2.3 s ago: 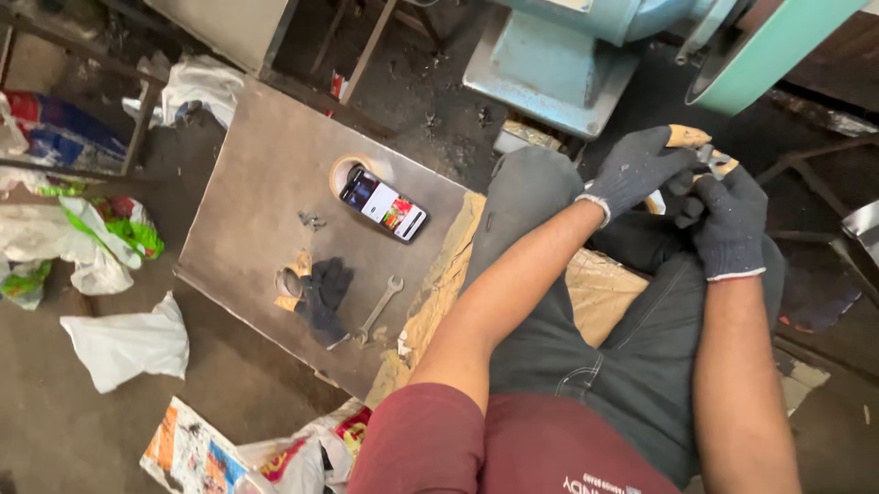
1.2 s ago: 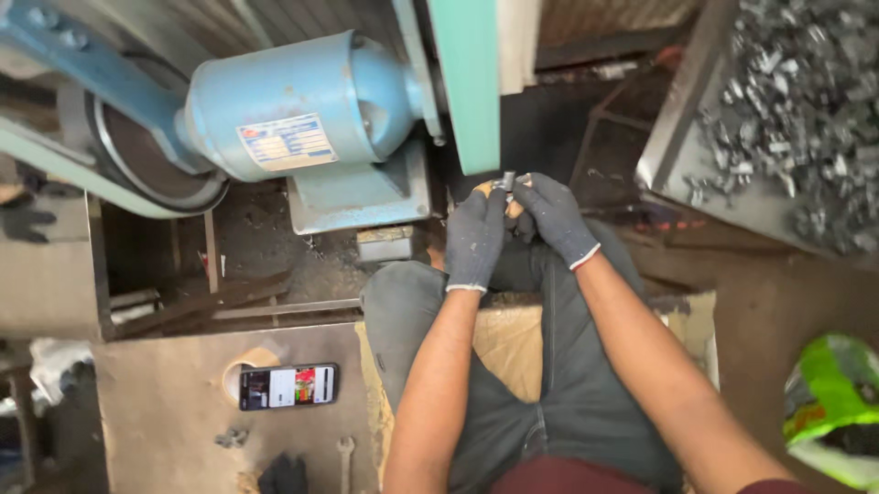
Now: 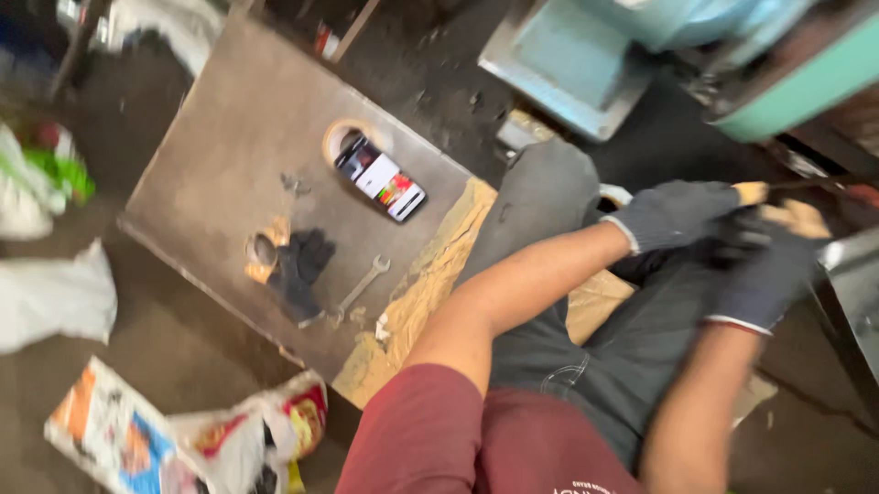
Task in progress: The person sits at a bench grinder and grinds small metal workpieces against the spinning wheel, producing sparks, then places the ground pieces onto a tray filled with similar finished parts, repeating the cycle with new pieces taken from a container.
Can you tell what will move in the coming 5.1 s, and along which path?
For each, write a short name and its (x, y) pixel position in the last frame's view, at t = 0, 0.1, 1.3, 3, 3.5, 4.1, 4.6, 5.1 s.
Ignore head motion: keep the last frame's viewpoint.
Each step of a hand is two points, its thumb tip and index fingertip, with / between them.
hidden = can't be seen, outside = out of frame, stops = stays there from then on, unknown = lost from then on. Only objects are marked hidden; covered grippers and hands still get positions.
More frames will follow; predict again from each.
small metal workpiece: hidden (709, 216) (673, 156) hidden (684, 171) (700, 162) (702, 152) hidden
left hand: (717, 223)/(725, 211) (703, 226)/(706, 222) (656, 171)/(644, 169) unknown
right hand: (768, 223)/(780, 213) (727, 219)/(739, 206) (677, 170)/(671, 164) unknown

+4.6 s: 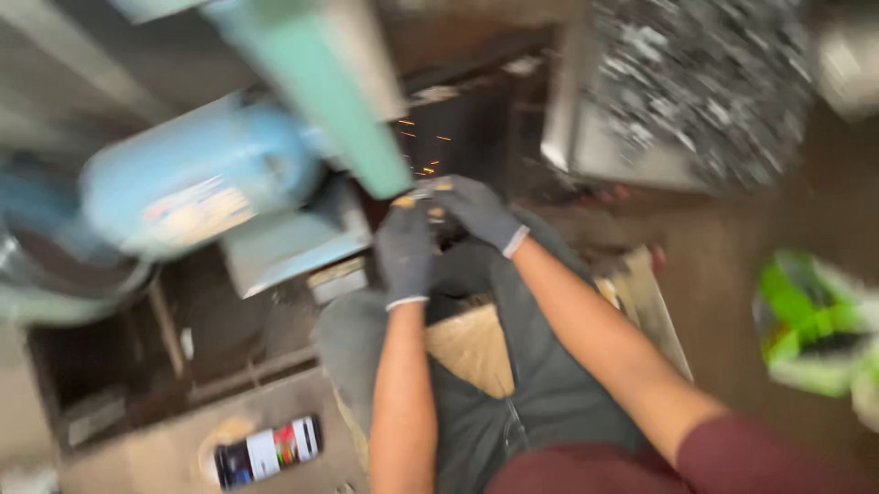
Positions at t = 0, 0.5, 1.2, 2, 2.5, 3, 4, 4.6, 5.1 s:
small metal workpiece: hidden hidden (448, 224) (416, 206) (421, 184) (429, 206) (428, 212) (409, 202) (423, 192)
left hand: (420, 211)/(422, 212) (478, 232)/(468, 235) (446, 240)/(443, 235) (415, 220)/(414, 232) (420, 199)/(424, 206) (423, 218)/(423, 211) (417, 224)/(414, 205) (406, 209)/(409, 228) (423, 203)/(421, 211)
right hand: (440, 198)/(434, 191) (617, 143)/(644, 117) (455, 236)/(444, 226) (425, 213)/(428, 215) (436, 195)/(431, 199) (437, 213)/(436, 207) (438, 227)/(423, 214) (420, 201)/(418, 200) (432, 188)/(425, 196)

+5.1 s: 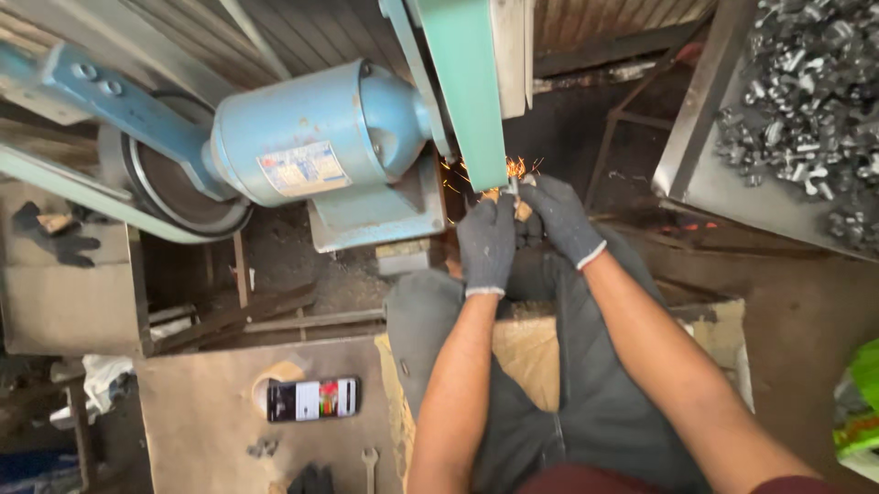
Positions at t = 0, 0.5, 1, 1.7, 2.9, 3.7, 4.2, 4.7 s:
small metal workpiece: hidden hidden hidden (521, 218) (510, 180) (493, 194) (517, 211) (502, 207)
left hand: (509, 199)/(504, 206) (526, 239)/(517, 232) (550, 243)/(550, 224) (517, 236)/(502, 239) (510, 195)/(506, 206) (493, 207)/(495, 203) (499, 204)/(504, 208) (496, 211)/(489, 215)
right hand: (521, 185)/(511, 191) (702, 172)/(730, 163) (674, 177)/(684, 161) (528, 235)/(517, 214) (521, 191)/(517, 187) (509, 195)/(508, 198) (527, 213)/(527, 193) (511, 208)/(508, 216)

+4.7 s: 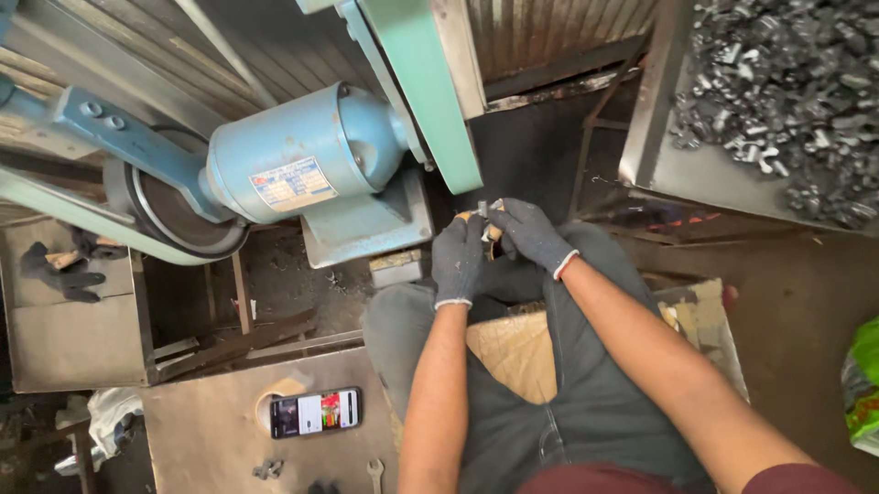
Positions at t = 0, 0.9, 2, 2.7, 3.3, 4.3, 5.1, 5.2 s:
small metal workpiece: (483, 211) (494, 190) hidden hidden hidden hidden hidden hidden
small metal workpiece: hidden hidden (554, 239) (483, 220) (478, 202) (494, 218) stops
left hand: (478, 215)/(473, 221) (486, 208)/(485, 199) (534, 256)/(530, 240) (486, 226)/(481, 226) (482, 216)/(483, 217) (490, 216)/(485, 221) (477, 214)/(479, 206) (483, 221)/(482, 202)
right hand: (493, 212)/(491, 220) (500, 188)/(495, 191) (574, 237)/(569, 226) (488, 224)/(482, 215) (489, 210)/(482, 204) (502, 213)/(501, 223) (504, 222)/(500, 205) (506, 221)/(501, 222)

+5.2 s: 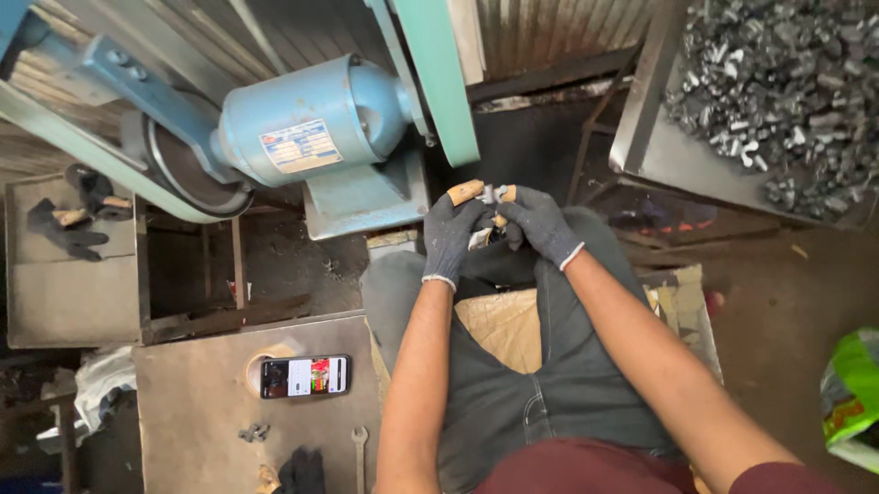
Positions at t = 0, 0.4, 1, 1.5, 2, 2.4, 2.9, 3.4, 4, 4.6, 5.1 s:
small metal workpiece: hidden hidden hidden hidden hidden hidden (519, 232) (535, 228) (481, 204) (481, 188) (491, 175)
left hand: (480, 201)/(480, 185) (473, 198)/(472, 207) (487, 190)/(480, 201) (485, 198)/(482, 200) (549, 240)/(541, 235) (531, 242)/(537, 228) (525, 233)/(518, 223) (533, 230)/(530, 222) (482, 208)/(471, 214) (483, 207)/(478, 214) (488, 185)/(483, 184)
right hand: (502, 204)/(497, 205) (489, 192)/(484, 198) (505, 189)/(500, 187) (523, 180)/(516, 172) (662, 141)/(666, 118) (668, 143)/(680, 125) (531, 244)/(524, 231) (543, 230)/(534, 214) (482, 207)/(479, 202) (490, 196)/(483, 189) (502, 184)/(499, 181)

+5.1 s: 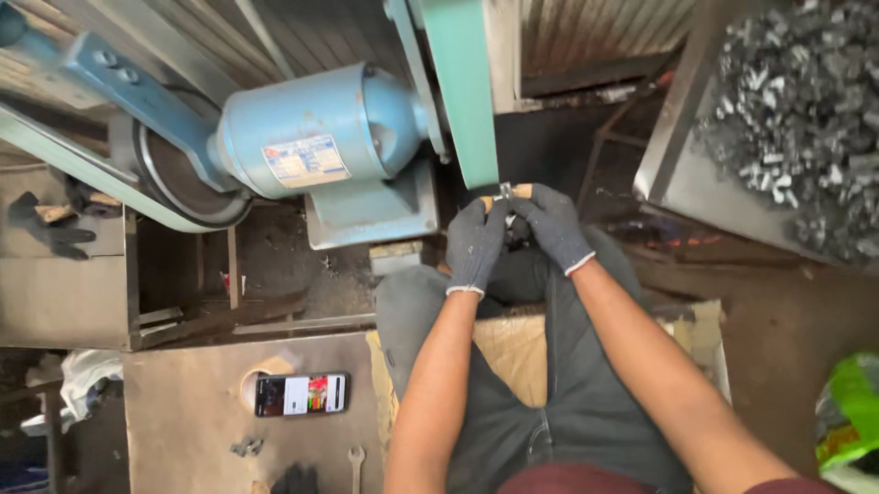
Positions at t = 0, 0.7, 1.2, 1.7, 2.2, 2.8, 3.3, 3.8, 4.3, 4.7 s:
small metal workpiece: (504, 192) (488, 200) (509, 214) (494, 216) (494, 204) (499, 202) hidden hidden hidden hidden
small metal workpiece: hidden hidden hidden hidden hidden hidden hidden (520, 233) (484, 204) (490, 205)
left hand: (501, 204)/(495, 201) (487, 209)/(484, 220) (494, 207)/(494, 212) (490, 217)/(479, 225) (490, 210)/(485, 220) (492, 221)/(486, 218) (542, 234)/(540, 231) (520, 245)/(523, 243) (482, 214)/(474, 227) (486, 220)/(480, 228)
right hand: (514, 202)/(511, 198) (504, 205)/(504, 210) (522, 215)/(521, 202) (505, 216)/(501, 224) (509, 206)/(503, 205) (537, 200)/(532, 192) (700, 167)/(706, 152) (525, 245)/(517, 221) (491, 215)/(483, 209) (497, 215)/(493, 215)

